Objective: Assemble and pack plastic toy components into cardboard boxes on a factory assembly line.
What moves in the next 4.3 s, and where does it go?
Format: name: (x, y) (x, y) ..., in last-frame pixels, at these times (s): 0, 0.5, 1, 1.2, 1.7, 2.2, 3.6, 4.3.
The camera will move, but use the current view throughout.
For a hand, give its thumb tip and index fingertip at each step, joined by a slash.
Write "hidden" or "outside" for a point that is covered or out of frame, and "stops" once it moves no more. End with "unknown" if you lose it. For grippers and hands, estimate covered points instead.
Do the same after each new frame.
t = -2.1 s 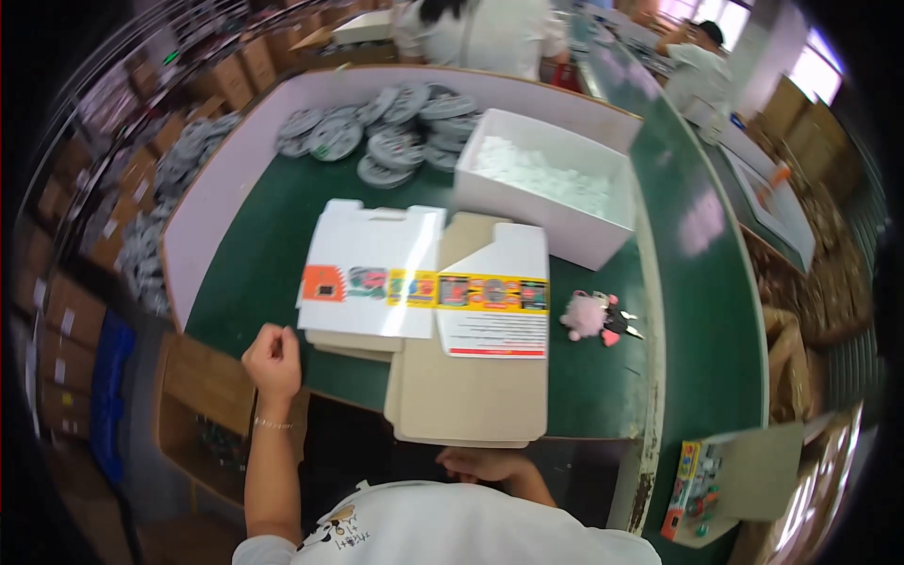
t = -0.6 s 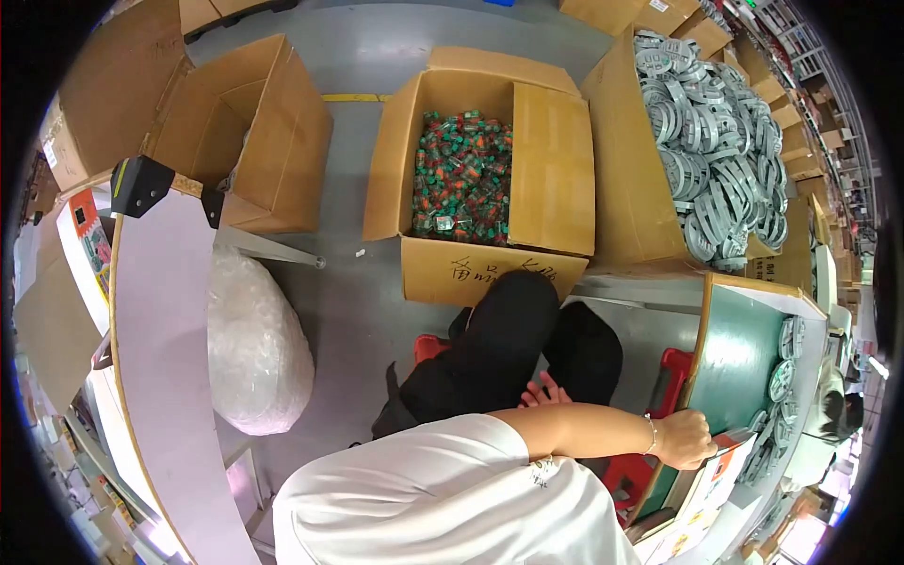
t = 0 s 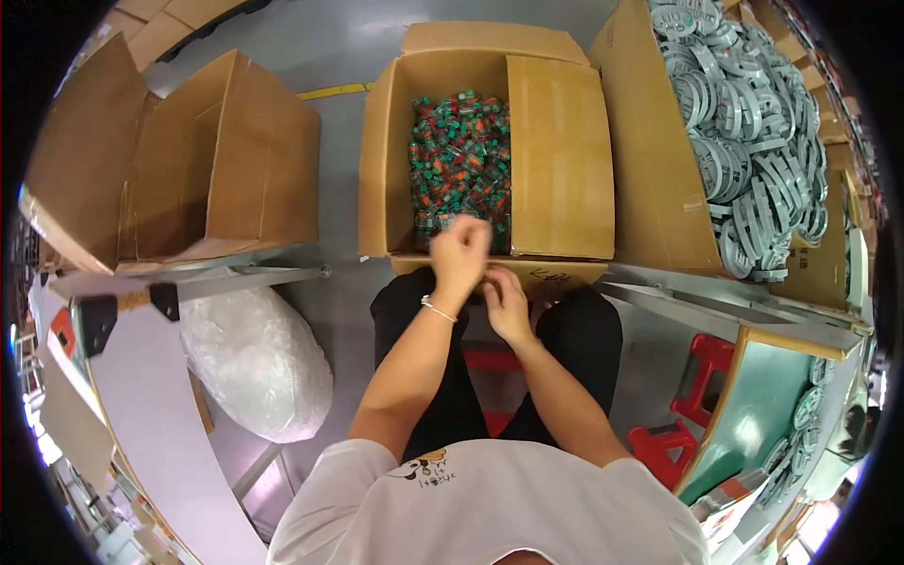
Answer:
large brown carton of toy parts: (487, 167) (487, 162) (486, 161) (487, 159) (503, 171) (502, 190) (496, 182) (496, 182)
left hand: (489, 228)/(490, 231) (479, 200)/(484, 204) (486, 197)/(490, 202) (483, 197)/(488, 200) (494, 203)/(500, 207) (518, 214)/(521, 219) (444, 231)/(407, 246) (476, 213)/(443, 236)
right hand: (488, 288)/(490, 277) (457, 276)/(462, 252) (483, 240)/(501, 213) (545, 209)/(565, 187) (600, 191)/(604, 180) (581, 199)/(583, 191) (520, 231)/(527, 236) (514, 213)/(512, 233)

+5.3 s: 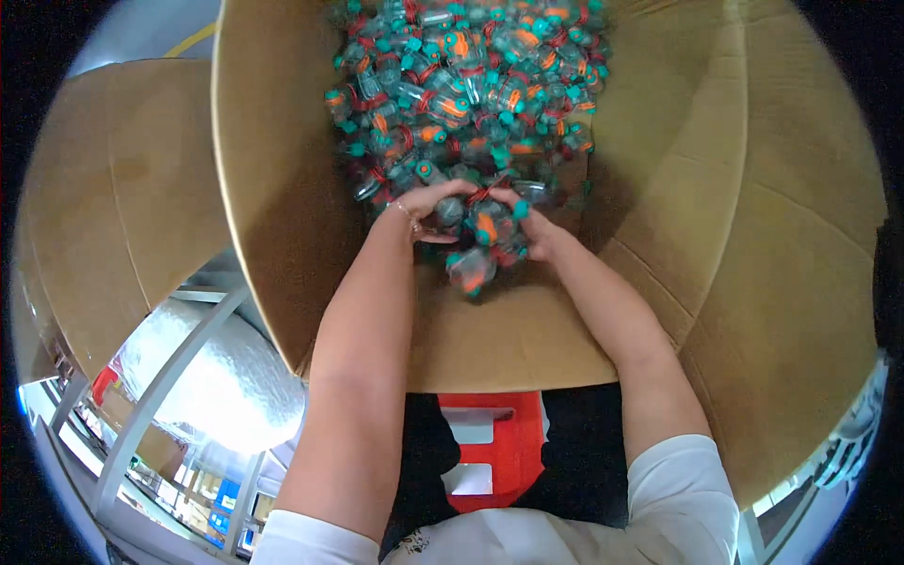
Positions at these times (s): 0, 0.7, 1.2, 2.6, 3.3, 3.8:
large brown carton of toy parts: (477, 162) (477, 162) (477, 162) (477, 162) (477, 162) (494, 145)
bunch of clear and teal plastic toys: (477, 230) hidden hidden (766, 551) (752, 550) (752, 550)

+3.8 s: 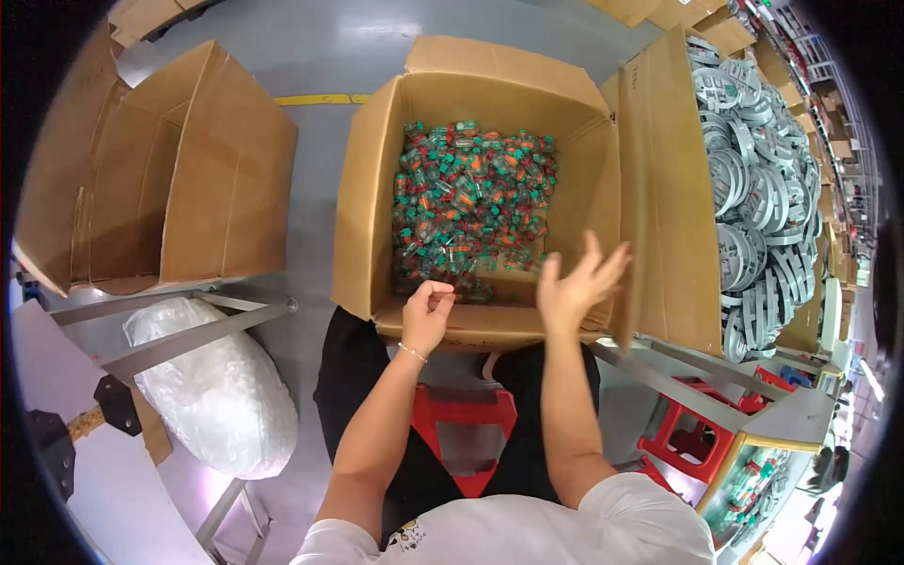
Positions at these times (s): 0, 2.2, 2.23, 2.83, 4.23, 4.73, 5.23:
bunch of clear and teal plastic toys: hidden (480, 206) (484, 209) (479, 244) (781, 440) (756, 472) (756, 472)
left hand: (451, 295)/(451, 291) (500, 198)/(465, 187) (501, 200)/(466, 189) (501, 211)/(492, 200) (808, 483)/(813, 465) (823, 483)/(843, 458) (403, 268)/(408, 264)
right hand: (555, 256)/(592, 232) (501, 180)/(498, 189) (504, 186)/(497, 196) (507, 211)/(484, 225) (797, 489)/(798, 470) (793, 519)/(794, 518) (524, 287)/(538, 260)

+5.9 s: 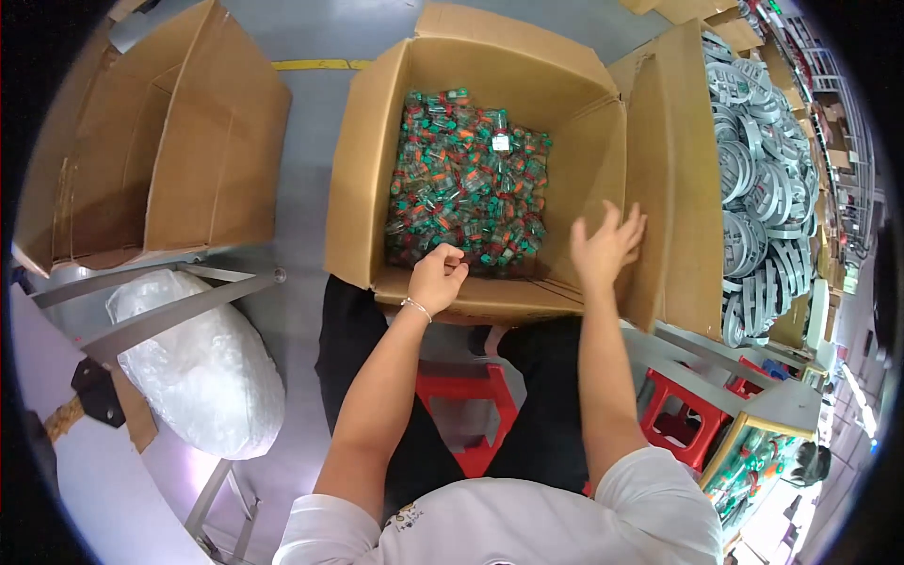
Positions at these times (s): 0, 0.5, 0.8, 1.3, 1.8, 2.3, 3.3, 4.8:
bunch of clear and teal plastic toys: hidden hidden (464, 197) (459, 195) (464, 187) (469, 194) hidden (763, 425)
left hand: (462, 266)/(457, 255) (420, 221)/(379, 207) (426, 206)/(378, 207) (427, 209)/(399, 198) (470, 168)/(440, 162) (482, 178)/(462, 169) unknown
right hand: (580, 223)/(604, 204) (561, 208)/(564, 187) (533, 169)/(542, 157) (505, 178)/(506, 179) (490, 174)/(475, 185) (495, 183)/(478, 197) unknown

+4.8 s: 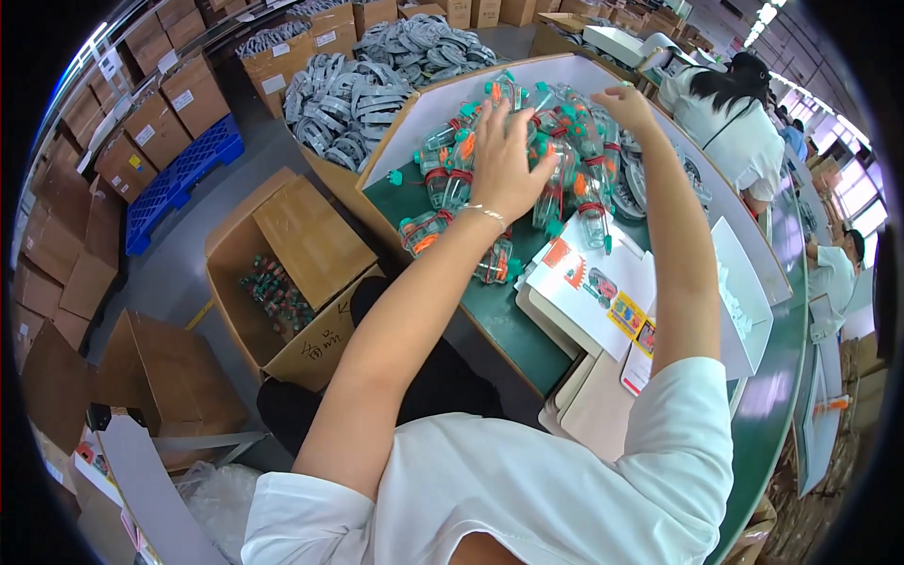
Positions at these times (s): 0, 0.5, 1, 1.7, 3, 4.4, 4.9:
bunch of clear and teal plastic toys: (551, 141) (533, 134) stops
white printed folding toy box: (617, 311) (617, 311) (617, 311) (617, 311) (617, 311) (629, 303) (656, 290)
left hand: (549, 158)/(526, 113) (334, 337)/(331, 330) (328, 378)/(330, 372) (369, 346)/(380, 340) (540, 341)/(540, 330) (600, 230)/(610, 208) (603, 211)/(619, 207)
right hand: (594, 91)/(609, 95) (577, 208)/(598, 195) (600, 98)/(607, 99) (748, 444)/(758, 433) (665, 442)/(678, 438) (749, 333)/(761, 331) (708, 294)/(710, 306)

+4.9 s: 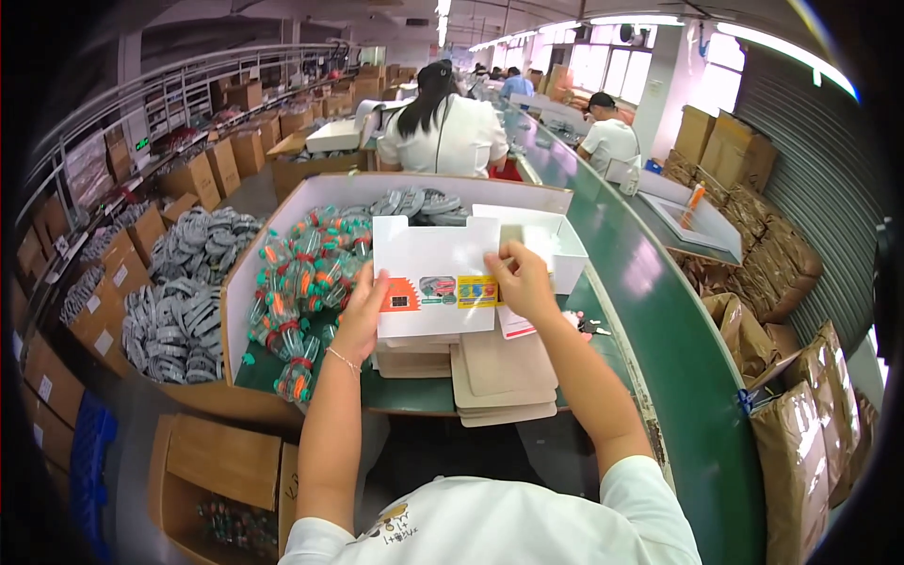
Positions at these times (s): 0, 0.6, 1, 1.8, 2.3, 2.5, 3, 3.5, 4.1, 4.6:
white printed folding toy box: (459, 287) (476, 243) (456, 203) (492, 237) (469, 269) (475, 268) (456, 285) (460, 300) (453, 287) (450, 284)
left hand: (382, 274)/(392, 263) (421, 254)/(429, 235) (415, 235)/(404, 212) (450, 255)/(441, 216) (424, 277)/(398, 236) (440, 286)/(412, 241) (425, 289)/(390, 251) (453, 328)/(465, 292) (417, 274)/(400, 237) (433, 265)/(403, 227)
right hand: (488, 256)/(498, 261) (528, 210)/(536, 216) (541, 241)/(550, 236) (554, 247)/(564, 198) (519, 256)/(531, 221) (523, 253)/(533, 226) (506, 284)/(515, 251) (504, 296)/(526, 250) (500, 261)/(500, 227) (485, 265)/(500, 231)

